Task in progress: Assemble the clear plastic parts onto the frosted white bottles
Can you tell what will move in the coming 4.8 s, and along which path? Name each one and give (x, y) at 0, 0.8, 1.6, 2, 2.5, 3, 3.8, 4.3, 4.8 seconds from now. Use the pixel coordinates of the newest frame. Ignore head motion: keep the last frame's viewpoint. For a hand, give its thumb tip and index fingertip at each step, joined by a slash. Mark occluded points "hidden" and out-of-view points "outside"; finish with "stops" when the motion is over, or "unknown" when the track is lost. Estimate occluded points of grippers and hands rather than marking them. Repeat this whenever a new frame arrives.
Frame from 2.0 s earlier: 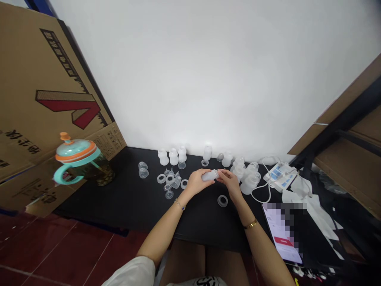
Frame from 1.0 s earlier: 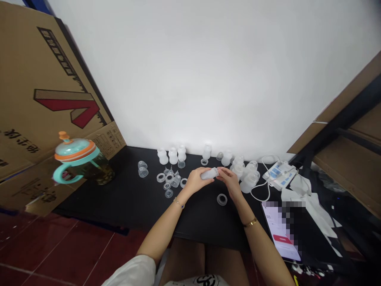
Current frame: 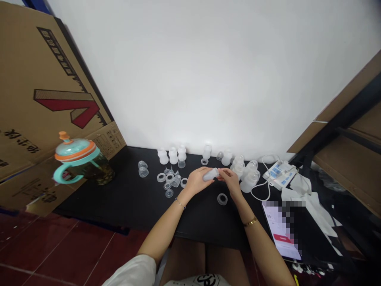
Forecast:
right hand: (218, 169)/(219, 170) (219, 168)/(221, 175) (219, 167)/(223, 181) (219, 167)/(223, 182) (218, 168)/(216, 170) (218, 168)/(216, 168) (219, 168)/(222, 176) (219, 168)/(224, 180) (219, 167)/(223, 183)

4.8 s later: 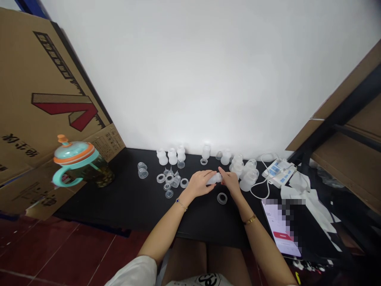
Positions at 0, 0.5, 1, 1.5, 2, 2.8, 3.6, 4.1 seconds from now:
right hand: (218, 167)/(222, 183) (220, 166)/(218, 171) (219, 168)/(216, 166) (219, 168)/(217, 167) (219, 168)/(217, 168) (219, 167)/(218, 170) (219, 167)/(219, 173) (219, 167)/(221, 174)

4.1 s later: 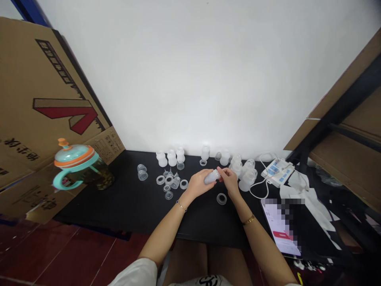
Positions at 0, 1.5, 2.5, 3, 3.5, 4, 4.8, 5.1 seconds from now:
right hand: (218, 167)/(220, 175) (219, 167)/(222, 178) (218, 167)/(216, 168) (218, 169)/(214, 167) (218, 169)/(216, 168) (218, 169)/(216, 170) (217, 168)/(219, 172) (217, 168)/(220, 172)

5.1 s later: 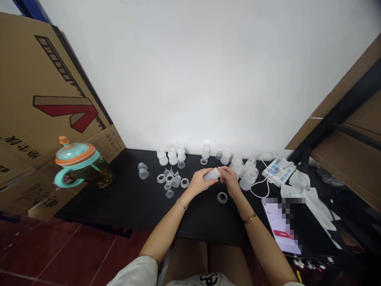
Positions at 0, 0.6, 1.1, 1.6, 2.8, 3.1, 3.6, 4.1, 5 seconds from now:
left hand: (217, 180)/(214, 170) (217, 181)/(215, 170) (217, 181)/(215, 170) (217, 181)/(215, 169) (217, 178)/(215, 170) (217, 179)/(215, 170) (217, 180)/(215, 171) (217, 181)/(215, 171) (212, 171)/(210, 166)

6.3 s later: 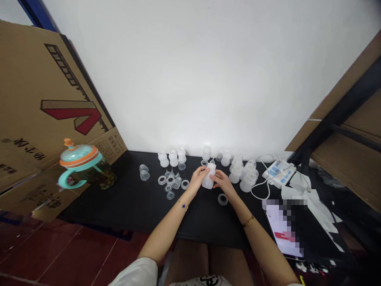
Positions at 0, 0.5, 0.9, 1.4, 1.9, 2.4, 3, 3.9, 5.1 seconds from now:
clear plastic dome cap: (182, 165) (182, 165) (182, 163) (188, 165) (193, 160) (193, 161) (196, 163) (201, 166) (203, 167)
left hand: (210, 169)/(209, 169) (190, 165)/(190, 160) (183, 167)/(184, 160) (188, 166)/(192, 161) (188, 159)/(189, 157) (188, 159)/(189, 157) (190, 159)/(191, 157) (196, 162)/(196, 160) (200, 165)/(199, 161)

